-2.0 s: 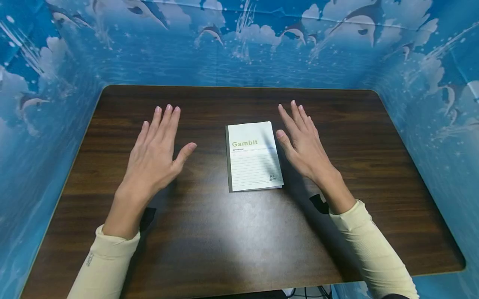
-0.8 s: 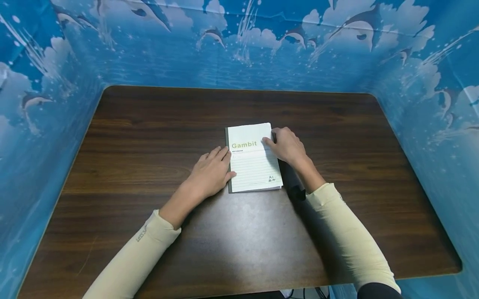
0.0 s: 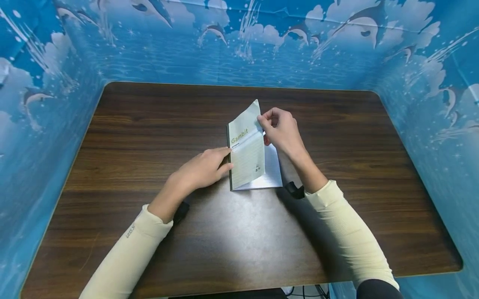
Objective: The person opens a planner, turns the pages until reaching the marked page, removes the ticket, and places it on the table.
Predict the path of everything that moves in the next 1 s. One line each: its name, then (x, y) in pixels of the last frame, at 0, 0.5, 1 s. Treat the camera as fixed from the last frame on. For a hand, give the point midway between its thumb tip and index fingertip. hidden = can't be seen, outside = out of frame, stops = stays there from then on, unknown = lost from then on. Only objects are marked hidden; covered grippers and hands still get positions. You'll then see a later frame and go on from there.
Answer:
white lined notebook planner: (252, 152) (247, 159) (230, 157)
left hand: (227, 158) (208, 150) (187, 160)
right hand: (254, 120) (223, 121) (199, 129)

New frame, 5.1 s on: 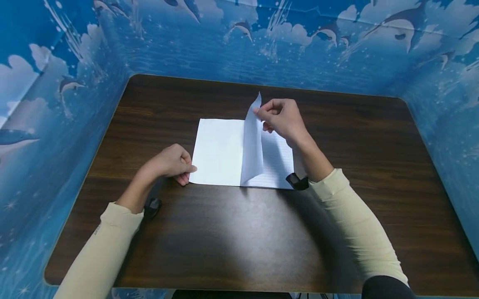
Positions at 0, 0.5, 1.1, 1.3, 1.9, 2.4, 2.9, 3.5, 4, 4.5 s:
right hand: (251, 113) (221, 111) (194, 132) (194, 137) (201, 139) (245, 127) (272, 133) (277, 140) (284, 131) (278, 123)

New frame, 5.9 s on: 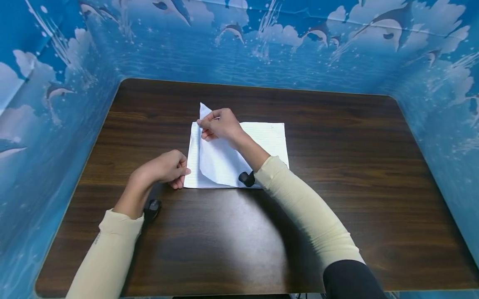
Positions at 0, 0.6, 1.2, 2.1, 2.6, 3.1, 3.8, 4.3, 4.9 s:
right hand: (193, 125) (191, 142) (204, 136) (272, 137) (273, 141) (279, 135) (264, 120) (238, 115) (206, 120)

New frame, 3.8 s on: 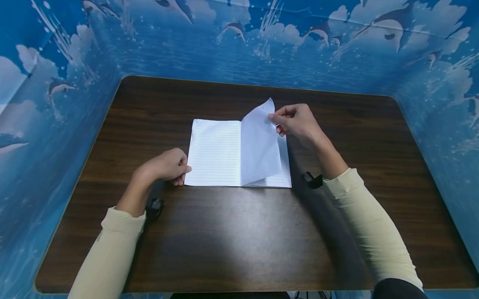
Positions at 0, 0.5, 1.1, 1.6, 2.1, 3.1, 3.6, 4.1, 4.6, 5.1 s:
right hand: (264, 119) (240, 113) (207, 118) (192, 132) (190, 143) (243, 139) (270, 140) (272, 144) (279, 135) (277, 130)

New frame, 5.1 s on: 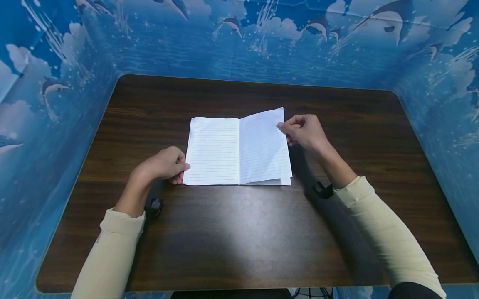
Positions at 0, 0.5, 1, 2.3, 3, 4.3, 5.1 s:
right hand: (275, 127) (266, 120) (256, 116) (191, 134) (204, 140) (272, 139) (270, 137)

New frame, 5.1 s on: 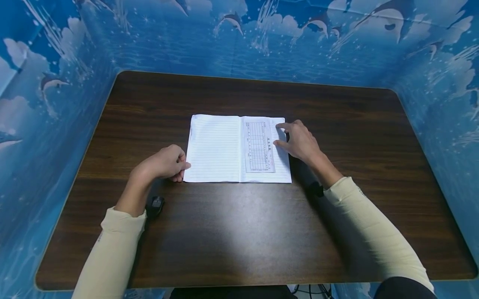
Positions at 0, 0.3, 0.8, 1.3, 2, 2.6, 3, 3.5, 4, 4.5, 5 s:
printed paper ticket: (259, 147) (259, 147) (261, 147) (262, 146) (270, 136) (298, 132) (310, 139) (316, 145) (308, 133) stops
left hand: (182, 171) (182, 171) (183, 171) (183, 171) (183, 171) (183, 171) (183, 171) (182, 171) (183, 170) (182, 169) (185, 159)
right hand: (271, 135) (262, 131) (261, 133) (266, 132) (275, 124) (303, 122) (315, 128) (320, 134) (291, 145) (281, 152) (281, 152)

